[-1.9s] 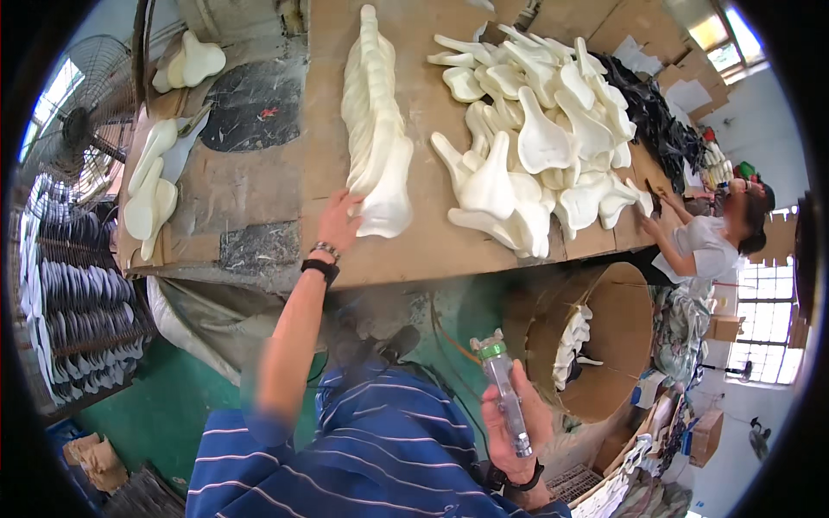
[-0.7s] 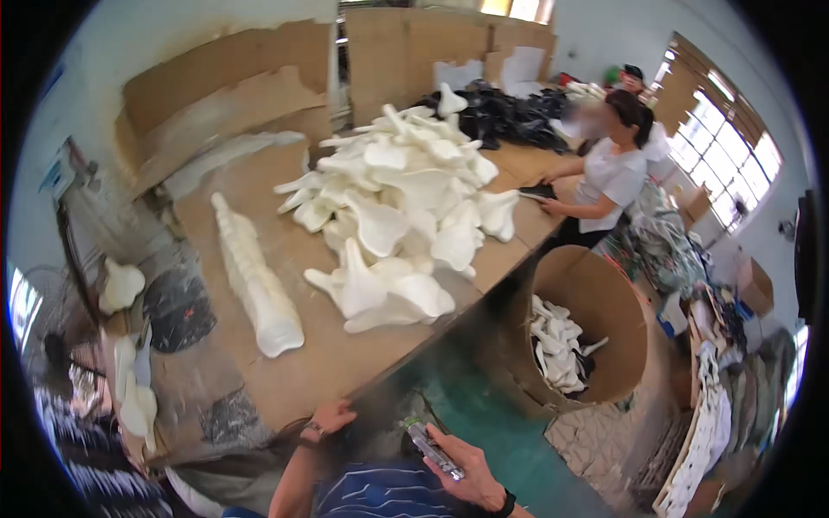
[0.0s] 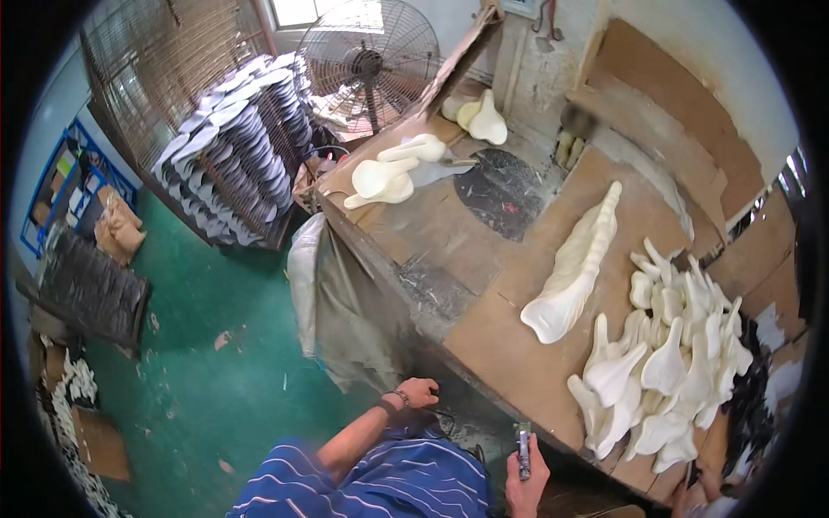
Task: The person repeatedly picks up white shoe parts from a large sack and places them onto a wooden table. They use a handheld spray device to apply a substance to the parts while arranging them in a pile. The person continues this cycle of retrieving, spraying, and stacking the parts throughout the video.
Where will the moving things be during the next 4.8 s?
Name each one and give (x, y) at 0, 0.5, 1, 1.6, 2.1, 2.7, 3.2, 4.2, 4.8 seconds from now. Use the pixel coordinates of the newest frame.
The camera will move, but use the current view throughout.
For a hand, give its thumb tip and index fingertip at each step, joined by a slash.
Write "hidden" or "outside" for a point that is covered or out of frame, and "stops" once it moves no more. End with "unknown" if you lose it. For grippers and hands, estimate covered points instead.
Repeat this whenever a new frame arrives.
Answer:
metal spray gun with green collar: (523, 449) (533, 396) (527, 398) hidden hidden hidden hidden (521, 400) (545, 470)
left hand: (436, 399)/(435, 387) (457, 286)/(453, 300) (455, 268)/(450, 290) (457, 274)/(454, 296) (457, 273)/(454, 295) (458, 273)/(455, 296) (452, 285)/(447, 304) (443, 308)/(441, 325) (354, 395)/(349, 392)
right hand: (516, 459)/(530, 437) (528, 406)/(534, 393) (523, 404)/(525, 392) (527, 401)/(529, 391) (534, 383)/(533, 377) (532, 378)/(531, 374) (522, 407)/(523, 403) (518, 405)/(527, 392) (537, 479)/(558, 459)

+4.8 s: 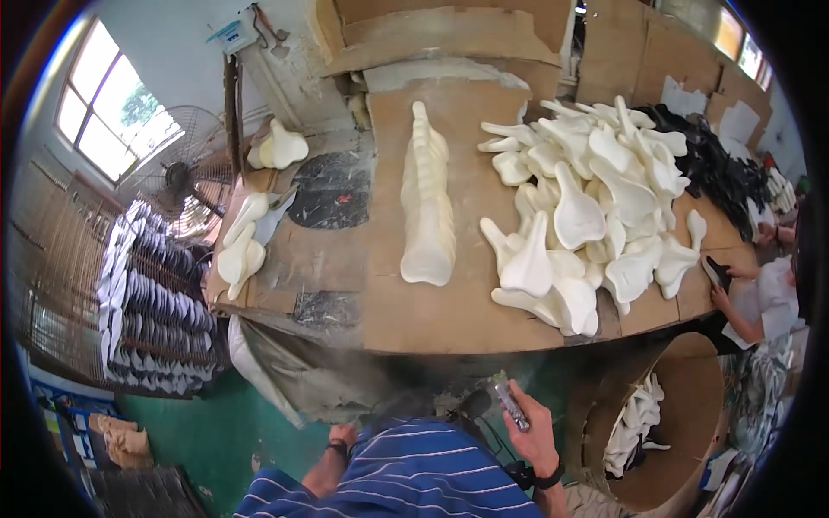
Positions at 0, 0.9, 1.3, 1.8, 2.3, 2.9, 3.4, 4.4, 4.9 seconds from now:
metal spray gun with green collar: (509, 401) (449, 378) (458, 402) (456, 421) (475, 396) (464, 418) (465, 394) (476, 401) (474, 398)
white saddle-shaped foam part: (426, 254) (426, 254) (426, 254) (426, 254) (429, 267) (430, 268) (427, 273) (368, 300) (440, 254)
left hand: (355, 433)/(351, 434) (414, 327)/(409, 329) (409, 310)/(401, 299) (409, 281)/(408, 268) (411, 281)/(409, 268) (415, 281)/(412, 267) (410, 293)/(408, 278) (358, 327)/(354, 315) (416, 266)/(417, 251)
right hand: (510, 414)/(513, 384) (447, 393)/(451, 360) (453, 416)/(463, 378) (448, 435)/(458, 395) (460, 406)/(486, 368) (457, 432)/(470, 394) (457, 409)/(468, 368) (467, 411)/(487, 378) (462, 412)/(481, 376)

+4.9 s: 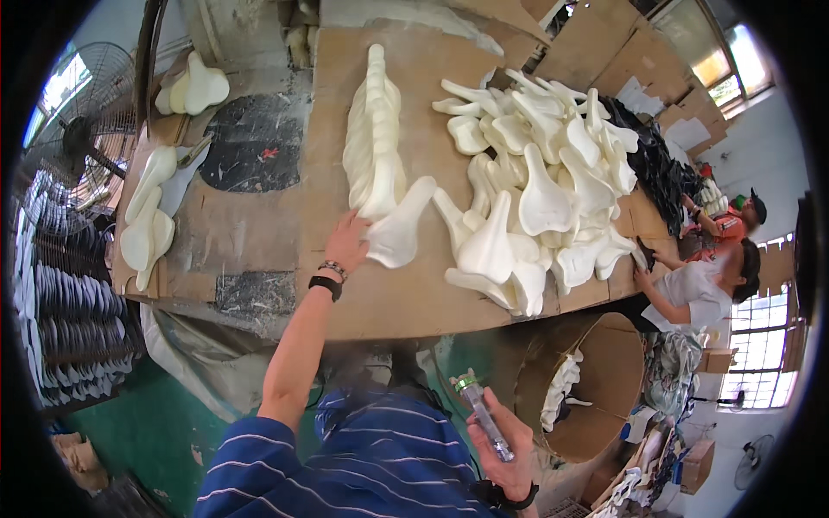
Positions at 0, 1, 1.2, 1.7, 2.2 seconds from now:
metal spray gun with green collar: (482, 414) (487, 404) (481, 421) (503, 410) (476, 404)
white saddle-shaped foam part: (380, 194) (380, 194) (380, 194) (380, 194) (324, 254)
left hand: (364, 240)/(365, 222) (436, 277)/(439, 261) (348, 296)/(347, 285) (351, 225)/(346, 207) (302, 282)/(298, 270)
right hand: (471, 428)/(487, 391) (481, 427)/(498, 392) (474, 434)/(488, 397) (488, 422)/(512, 384) (471, 420)/(482, 380)

